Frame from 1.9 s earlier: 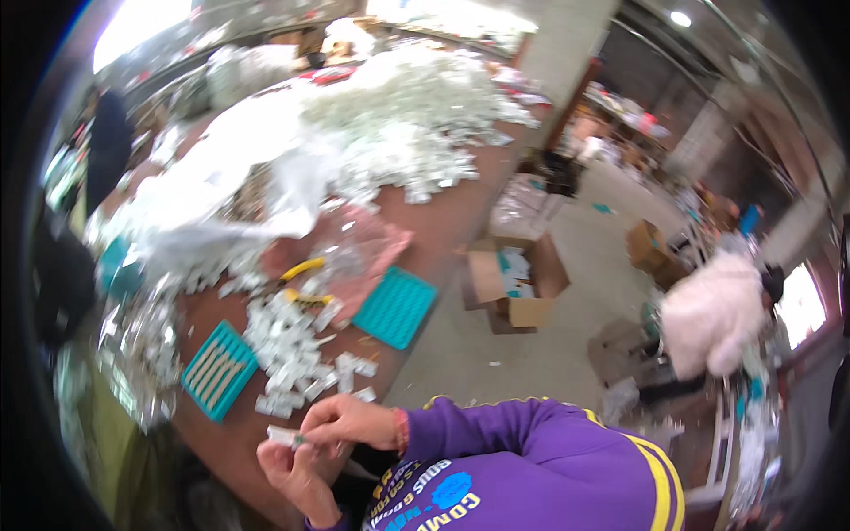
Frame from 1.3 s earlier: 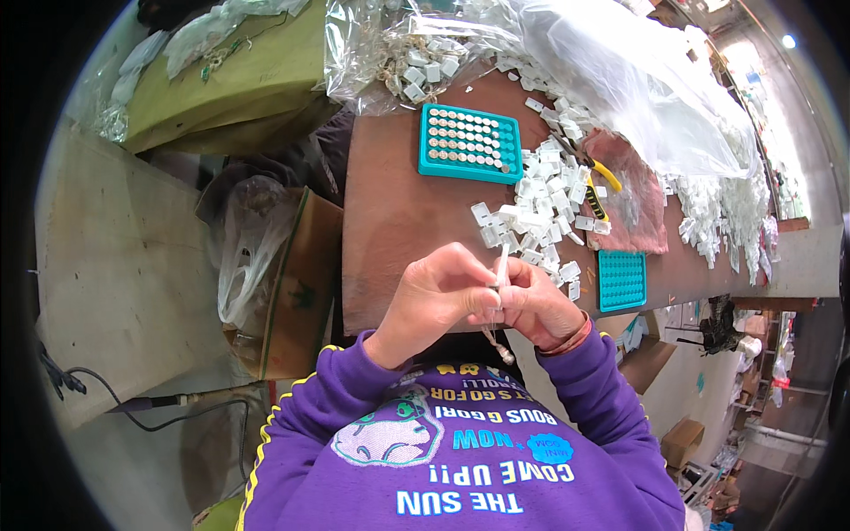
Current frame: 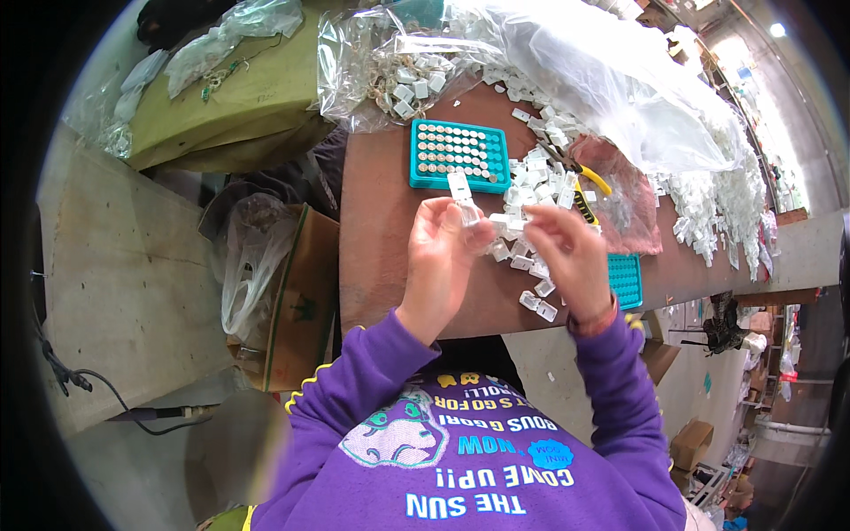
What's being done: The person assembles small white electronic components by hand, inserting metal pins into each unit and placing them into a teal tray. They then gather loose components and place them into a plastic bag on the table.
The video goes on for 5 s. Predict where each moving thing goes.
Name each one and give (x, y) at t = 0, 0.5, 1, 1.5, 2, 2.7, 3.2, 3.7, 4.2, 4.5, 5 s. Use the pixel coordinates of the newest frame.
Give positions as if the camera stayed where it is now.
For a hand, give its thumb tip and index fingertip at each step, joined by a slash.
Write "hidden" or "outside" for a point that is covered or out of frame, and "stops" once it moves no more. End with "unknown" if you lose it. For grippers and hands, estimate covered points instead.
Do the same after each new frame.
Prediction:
small white plastic battery case: (464, 199) (458, 203) (461, 200) (463, 199) (463, 196) (470, 199) (476, 200) (476, 201) (478, 205) stops
right hand: (526, 233)/(525, 215) (497, 176)/(501, 172) (492, 149)/(484, 143) (494, 147)/(493, 142) (497, 151)/(494, 143) (483, 214)/(483, 208) (489, 216)/(479, 205) (489, 220)/(481, 210) (492, 216)/(485, 206) (490, 228)/(483, 220) (492, 221)/(487, 212)

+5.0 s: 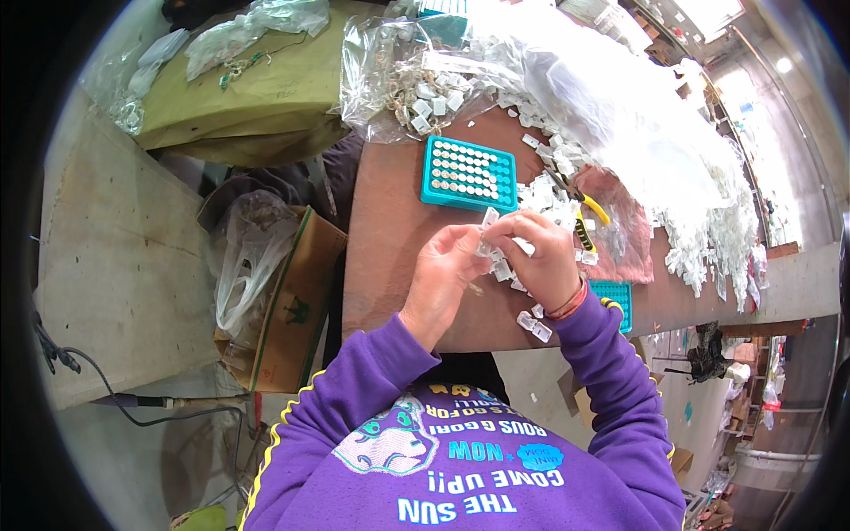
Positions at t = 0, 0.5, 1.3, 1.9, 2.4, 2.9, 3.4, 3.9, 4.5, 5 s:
right hand: (498, 242)/(494, 233) (493, 246)/(491, 237) (493, 241)/(487, 223) (488, 258)/(476, 231) (488, 240)/(495, 224) (499, 198)/(502, 192) (500, 196)/(504, 195) (494, 228)/(494, 224) (492, 238)/(489, 230) (501, 235)/(501, 204)

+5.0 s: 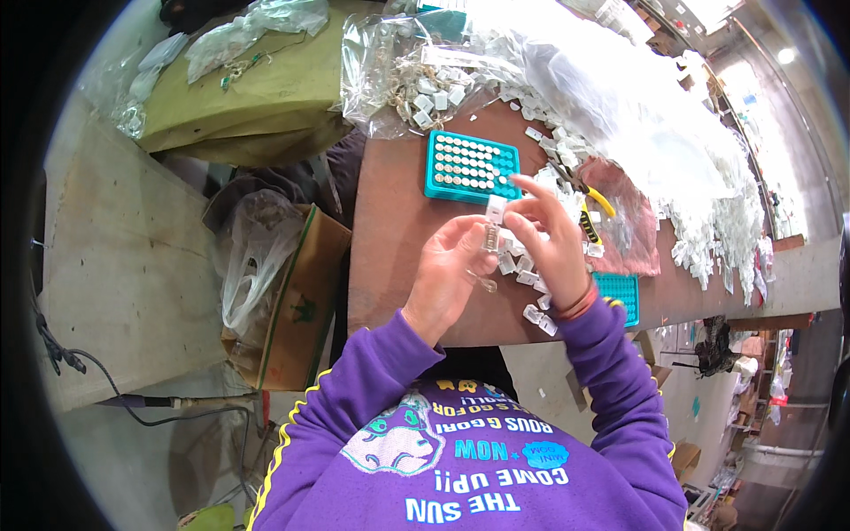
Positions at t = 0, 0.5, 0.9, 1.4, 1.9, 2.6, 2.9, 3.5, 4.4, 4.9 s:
small white plastic battery case: (493, 227) (487, 241) (504, 254) (497, 256) (514, 260) (513, 268) (512, 267) (513, 265) (504, 254) (483, 247)
left hand: (472, 226)/(484, 221) (472, 226)/(498, 222) (486, 240)/(496, 238) (481, 238)/(500, 237) (497, 257)/(512, 247) (506, 263)/(510, 255) (507, 260)/(505, 258) (492, 257)/(510, 250) (485, 248)/(495, 229) (470, 245)/(477, 227)
right hand: (506, 228)/(505, 197) (494, 258)/(492, 230) (515, 245)/(521, 236) (503, 272)/(502, 240) (514, 273)/(514, 252) (517, 279)/(512, 256) (511, 283)/(504, 257) (512, 275)/(513, 249) (526, 284)/(529, 250) (624, 258)/(624, 250)

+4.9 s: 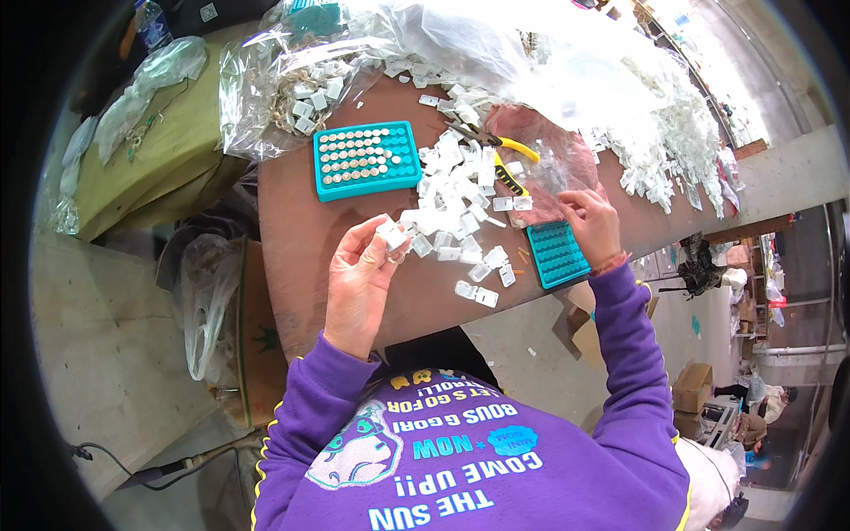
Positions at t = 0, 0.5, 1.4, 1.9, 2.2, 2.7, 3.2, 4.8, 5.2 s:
small white plastic battery case: (392, 236) (394, 237) (389, 235) (388, 235) (387, 235) (388, 236) (400, 243) (415, 255) (429, 274)
left hand: (375, 238)/(381, 218) (378, 241)/(386, 217) (371, 233)/(380, 218) (369, 233)/(381, 220) (369, 235)/(382, 221) (369, 234)/(381, 222) (380, 239)/(401, 226) (408, 251)/(422, 242) (427, 274)/(432, 260)
right hand: (563, 203)/(561, 195) (542, 183)/(545, 182) (543, 188)/(545, 186) (546, 196)/(545, 197) (552, 193)/(553, 194) (553, 189)/(555, 198) (431, 242)/(429, 237) (433, 252)/(429, 249) (449, 263)/(452, 253)

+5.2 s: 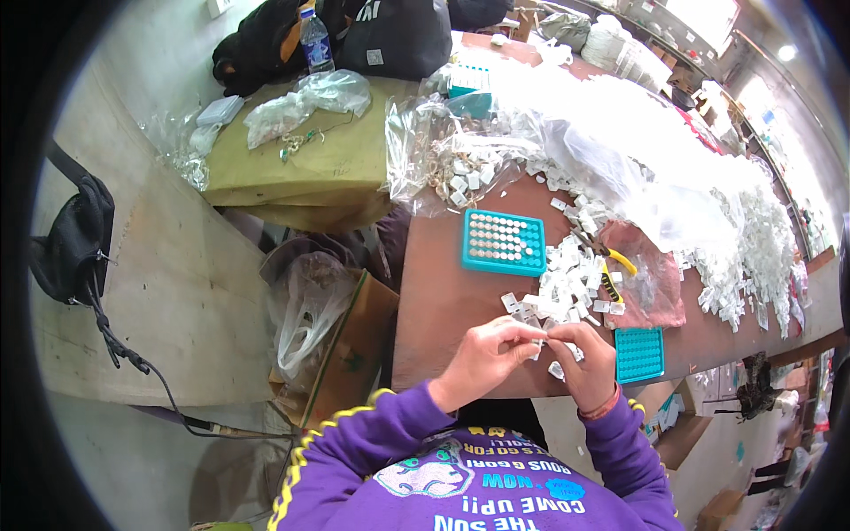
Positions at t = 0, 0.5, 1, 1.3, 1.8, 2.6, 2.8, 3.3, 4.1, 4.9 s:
clear plastic bag of assembled units: (454, 161) (454, 161) (454, 161) (454, 161) (462, 158) (453, 91) (449, 121) (472, 141) (585, 158) (585, 158)
large white plastic bag of circuit boards: (631, 179) (631, 179) (631, 179) (631, 179) (631, 179) (631, 179) (631, 179) (631, 179) (631, 179) (616, 155)
left hand: (534, 347)/(541, 337) (505, 267)/(515, 238) (501, 325)/(512, 307) (488, 318)/(499, 298) (428, 195)/(394, 155) (389, 37)/(386, 45) (399, 91)/(397, 96) (417, 121)/(410, 116) (660, 190)/(682, 177) (571, 71)/(573, 45)
right hand: (552, 343)/(557, 336) (578, 370)/(582, 368) (563, 354)/(566, 346) (568, 356)/(576, 343) (522, 178)/(537, 178) (532, 42)/(526, 50) (528, 81)/(518, 89) (573, 207)/(565, 196) (688, 141)/(686, 124) (656, 246)/(656, 229)

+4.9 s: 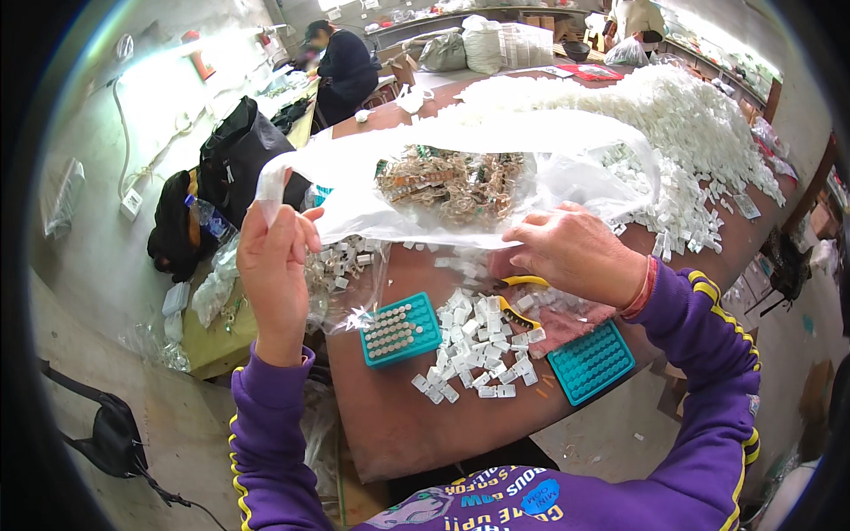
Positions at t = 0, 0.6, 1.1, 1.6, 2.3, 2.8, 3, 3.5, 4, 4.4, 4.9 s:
large white plastic bag of circuit boards: (465, 183) (459, 181) (434, 196) (443, 199) (452, 200) (440, 199) (427, 204) (415, 213) (436, 184) (446, 176) (447, 182)
bunch of green circuit boards with wires: hidden hidden hidden (475, 150) (487, 339) (497, 322) stops
bunch of green circuit boards with wires: hidden hidden hidden (424, 168) (424, 168) (424, 168) (424, 168) (416, 178) (441, 156) (444, 163) (476, 173)
left hand: (286, 209)/(290, 171) (322, 241)/(334, 191) (301, 275)/(313, 223) (307, 241)/(312, 192) (317, 259)/(310, 212) (303, 258)/(305, 209) (288, 256)/(291, 200) (278, 263)/(285, 214) (285, 213)/(278, 162) (283, 193)/(285, 162) (275, 191)/(283, 165)
right hand: (522, 263)/(516, 244) (467, 217)/(458, 209) (433, 195)/(421, 171) (482, 164)/(465, 139) (496, 320)/(475, 306) (467, 219)/(464, 206) (425, 177)/(445, 142) (425, 185)/(433, 169) (453, 155)/(444, 136) (482, 159)/(478, 143) (534, 172)/(502, 141)

